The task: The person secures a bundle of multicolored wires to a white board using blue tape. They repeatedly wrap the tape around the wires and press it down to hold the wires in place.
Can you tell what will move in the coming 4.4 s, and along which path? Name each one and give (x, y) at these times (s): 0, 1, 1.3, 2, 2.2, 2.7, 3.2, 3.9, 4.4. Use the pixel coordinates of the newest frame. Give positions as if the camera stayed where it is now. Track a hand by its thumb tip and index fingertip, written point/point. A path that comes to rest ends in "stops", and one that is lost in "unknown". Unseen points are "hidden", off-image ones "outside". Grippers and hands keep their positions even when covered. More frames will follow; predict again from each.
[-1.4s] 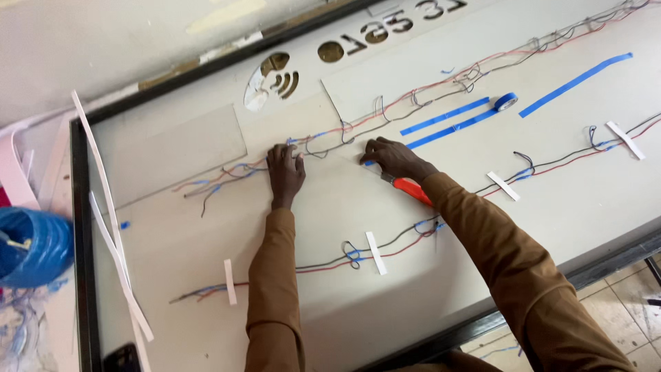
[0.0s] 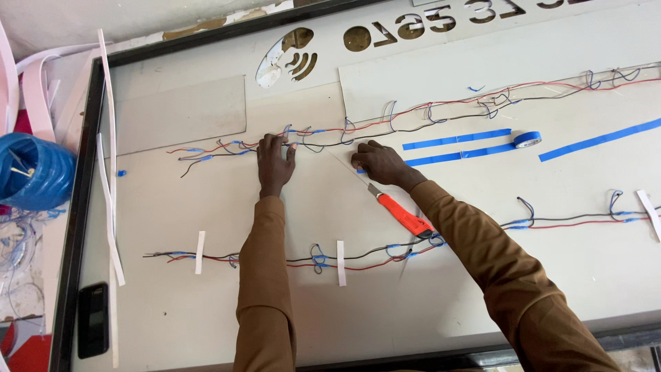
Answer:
short blue tape strip: (362, 170) (303, 190) (311, 198) (321, 175) (320, 175) (325, 180) (324, 170) (317, 157) (315, 155)
left hand: (301, 139)/(291, 137) (307, 174)/(312, 161) (318, 184)/(320, 173) (324, 162)/(326, 152) (320, 164)/(326, 152) (324, 154)/(323, 139) (318, 141)/(318, 139) (310, 137)/(316, 131) (311, 138)/(321, 130)
right hand: (355, 170)/(348, 167) (304, 165)/(307, 149) (310, 174)/(310, 157) (313, 175)/(319, 164) (318, 174)/(319, 168) (323, 171)/(321, 169) (320, 157)/(317, 154) (313, 145)/(313, 141) (311, 145)/(309, 137)

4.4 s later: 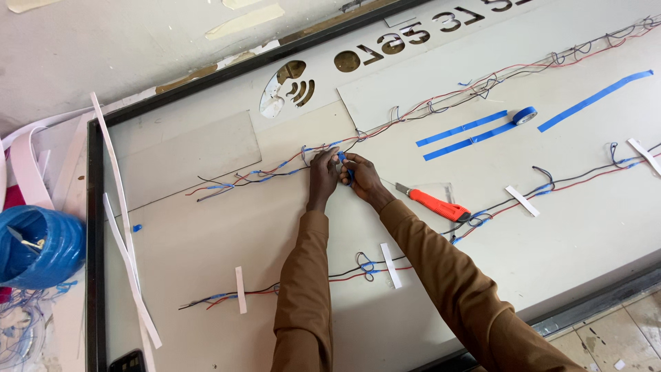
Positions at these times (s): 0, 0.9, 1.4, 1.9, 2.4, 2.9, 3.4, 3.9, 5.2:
short blue tape strip: (345, 164) (340, 141) (342, 151) stops
left hand: (339, 148)/(346, 140) (349, 154)/(350, 158) (351, 155)/(350, 156) (348, 162)/(352, 162) (346, 165)/(348, 163) (343, 165)/(349, 161) (340, 167)/(348, 159) (340, 164)/(349, 158) (343, 161)/(350, 156)
right hand: (337, 157)/(333, 151) (329, 112)/(331, 125) (331, 157)/(332, 159) (335, 162)/(335, 160) (339, 149)/(337, 138) (346, 160)/(335, 151) (350, 151)/(341, 136) (341, 149)/(343, 144) (331, 142)/(345, 163)

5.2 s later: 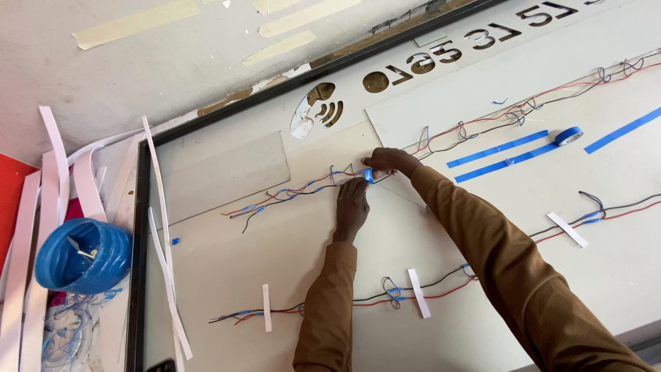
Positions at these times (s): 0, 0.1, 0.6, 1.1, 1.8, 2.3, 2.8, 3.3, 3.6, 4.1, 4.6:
short blue tape strip: (369, 176) (368, 175) (363, 171) (368, 185) (369, 194) (370, 180) (372, 177) (368, 181) (368, 186) (372, 176) (369, 175)
right hand: (357, 165)/(370, 185) (353, 173)/(367, 185) (341, 155)/(350, 162) (375, 191)/(357, 167) (365, 193)/(359, 190) (366, 178)/(367, 184) (364, 168)/(371, 184) (365, 165)/(370, 165) (382, 188)/(364, 173) (371, 172)/(369, 176) (366, 175)/(365, 173)

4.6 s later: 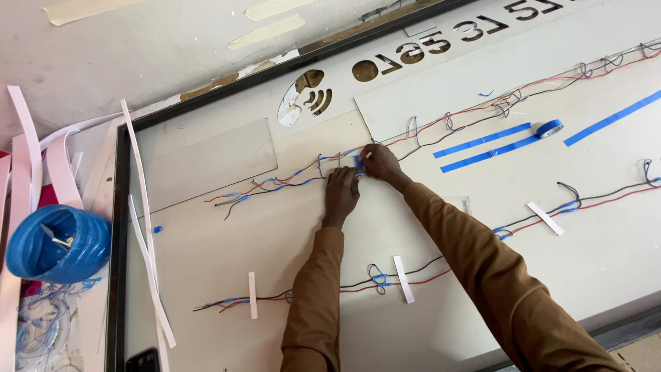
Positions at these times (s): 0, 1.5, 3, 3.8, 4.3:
short blue tape strip: (358, 164) (361, 177) hidden (359, 182) (359, 169)
right hand: (355, 164)/(354, 162) (358, 170)/(353, 153) (359, 177)/(351, 160) (352, 186)/(352, 180) (350, 171)/(348, 174)

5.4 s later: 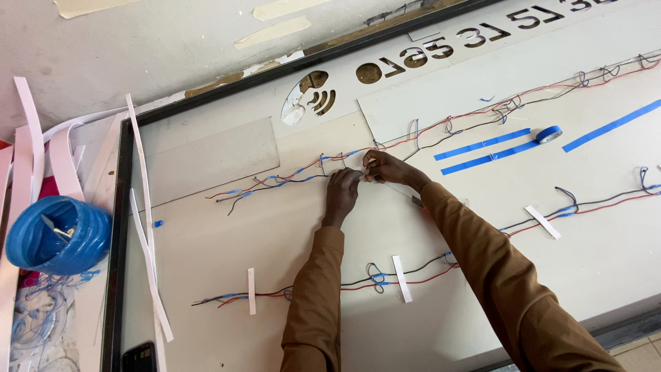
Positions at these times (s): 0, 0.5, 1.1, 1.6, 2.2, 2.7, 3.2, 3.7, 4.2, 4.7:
left hand: (367, 171)/(371, 171) (354, 161)/(360, 162) (352, 175)/(365, 164) (358, 176)/(367, 172) (361, 166)/(359, 161) (364, 172)/(366, 173) (361, 174)/(362, 172) (366, 173)/(370, 177) (375, 171)/(371, 179) (374, 167)/(366, 159)
right hand: (355, 177)/(350, 169) (355, 179)/(352, 178) (358, 178)/(361, 186) (357, 179)/(349, 176) (352, 181)/(354, 184) (355, 180)/(356, 181) (354, 179)/(356, 181) (358, 179)/(355, 177) (394, 179)/(384, 163) (463, 174)/(457, 168)

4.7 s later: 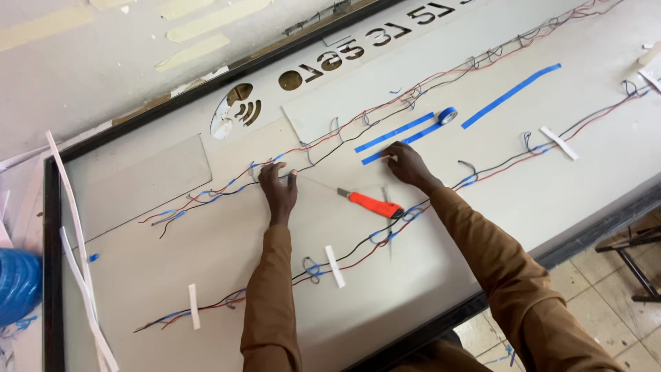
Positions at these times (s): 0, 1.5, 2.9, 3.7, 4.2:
short blue tape strip: (376, 142) (384, 146) (323, 188) (321, 173) (304, 162)
left hand: (296, 166)/(288, 160) (337, 159)/(338, 161) (315, 173)/(310, 172) (307, 150)/(307, 151) (296, 149)/(295, 141)
right hand: (381, 162)/(376, 157) (363, 153)/(350, 155) (311, 176)/(304, 181) (310, 166)/(309, 170) (290, 155)/(289, 155)

